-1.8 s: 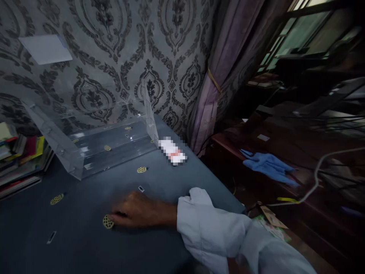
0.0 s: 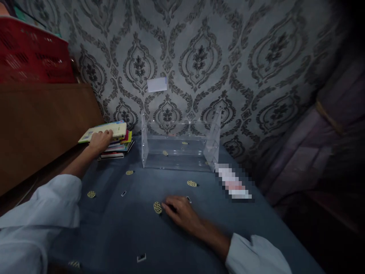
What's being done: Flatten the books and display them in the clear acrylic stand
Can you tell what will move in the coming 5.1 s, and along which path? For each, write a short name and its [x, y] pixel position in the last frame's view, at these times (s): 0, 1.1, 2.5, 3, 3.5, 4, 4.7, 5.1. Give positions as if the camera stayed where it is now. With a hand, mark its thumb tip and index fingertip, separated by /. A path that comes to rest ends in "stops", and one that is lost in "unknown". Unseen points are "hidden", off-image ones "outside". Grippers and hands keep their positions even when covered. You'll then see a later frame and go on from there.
pale yellow paperback book: [104, 132] [148, 238] [145, 257] [147, 250] [157, 237] [142, 219] [158, 199] [159, 199]
left hand: [109, 136]/[111, 133] [137, 243]/[151, 230] [125, 213]/[136, 202] [126, 211]/[133, 200] [124, 211]/[131, 200] [128, 216]/[135, 200] [145, 194]/[151, 183] [156, 182]/[162, 175]
right hand: [163, 204]/[170, 215] [164, 197]/[161, 194] [158, 211]/[157, 216] [157, 213]/[155, 215] [156, 212]/[155, 215] [164, 210]/[161, 213] [174, 194]/[171, 196] [166, 182]/[162, 179]

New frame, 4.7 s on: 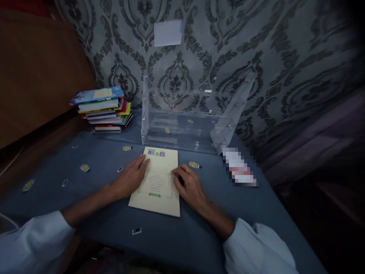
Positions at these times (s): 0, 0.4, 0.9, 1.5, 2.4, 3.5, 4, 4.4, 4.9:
left hand: [142, 171]/[150, 160] [155, 160]/[162, 153] [159, 160]/[164, 153] [172, 187]/[183, 181] [169, 192]/[182, 188] [155, 172]/[164, 166] [146, 161]/[151, 157] unknown
right hand: [174, 174]/[170, 176] [166, 160]/[162, 157] [176, 159]/[171, 153] [178, 156]/[172, 152] [183, 171]/[174, 165] [181, 175]/[172, 168] stops

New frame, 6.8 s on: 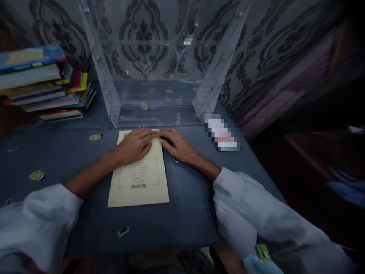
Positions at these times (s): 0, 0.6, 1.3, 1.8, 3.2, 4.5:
left hand: [152, 143]/[159, 137] [153, 208]/[170, 199] [120, 140]/[131, 136] [119, 143]/[131, 137] [121, 144]/[132, 137] [155, 144]/[162, 136]
right hand: [160, 141]/[152, 137] [158, 143]/[153, 137] [128, 154]/[122, 154] [116, 211]/[105, 208] [152, 158]/[146, 156] [153, 159]/[145, 157]

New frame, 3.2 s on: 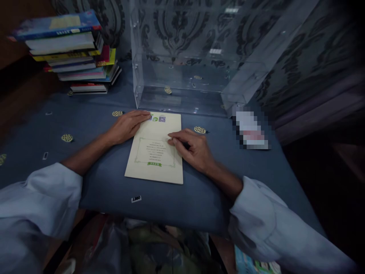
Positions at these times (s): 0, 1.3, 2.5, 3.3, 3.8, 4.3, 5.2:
left hand: [142, 123]/[153, 118] [176, 127]/[184, 122] [175, 127]/[185, 120] [175, 127]/[183, 122] [174, 131]/[182, 127] [171, 141]/[183, 138] [154, 136]/[163, 133]
right hand: [172, 140]/[166, 137] [173, 141]/[165, 138] [179, 147]/[171, 144] [184, 142]/[174, 138] [187, 139]/[177, 138] [190, 136]/[180, 133] [189, 137]/[180, 135]

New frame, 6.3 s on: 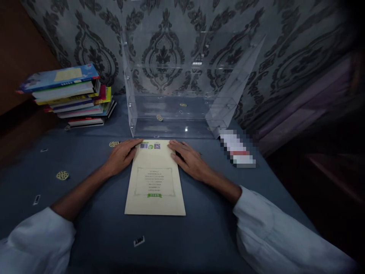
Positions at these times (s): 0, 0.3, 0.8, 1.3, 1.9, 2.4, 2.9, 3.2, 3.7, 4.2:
left hand: [136, 148]/[144, 141] [140, 153]/[144, 145] [137, 175]/[147, 165] [128, 217]/[141, 204] [128, 218]/[138, 207] [129, 218]/[140, 206] [132, 217]/[139, 205] stops
right hand: [170, 155]/[164, 146] [173, 156]/[165, 146] [172, 156]/[165, 147] [172, 157]/[165, 148] [145, 215]/[133, 203] [147, 182]/[139, 170] [166, 159]/[162, 149] [174, 179]/[164, 168] [174, 221]/[161, 217] [175, 220]/[161, 218]

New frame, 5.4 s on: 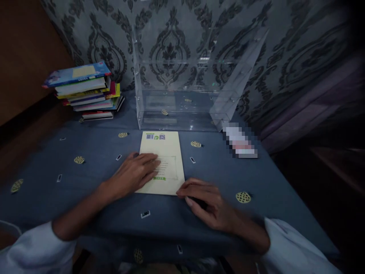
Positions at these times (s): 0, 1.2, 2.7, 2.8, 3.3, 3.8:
left hand: [155, 171]/[160, 164] [173, 140]/[180, 136] [175, 182]/[184, 178] [167, 165]/[172, 162] [147, 143]/[152, 138] [142, 145]/[147, 140]
right hand: [186, 197]/[176, 195] [184, 188]/[176, 189] [186, 152]/[178, 145] [186, 152]/[178, 146] [185, 153]/[178, 148] [185, 153]/[178, 149]

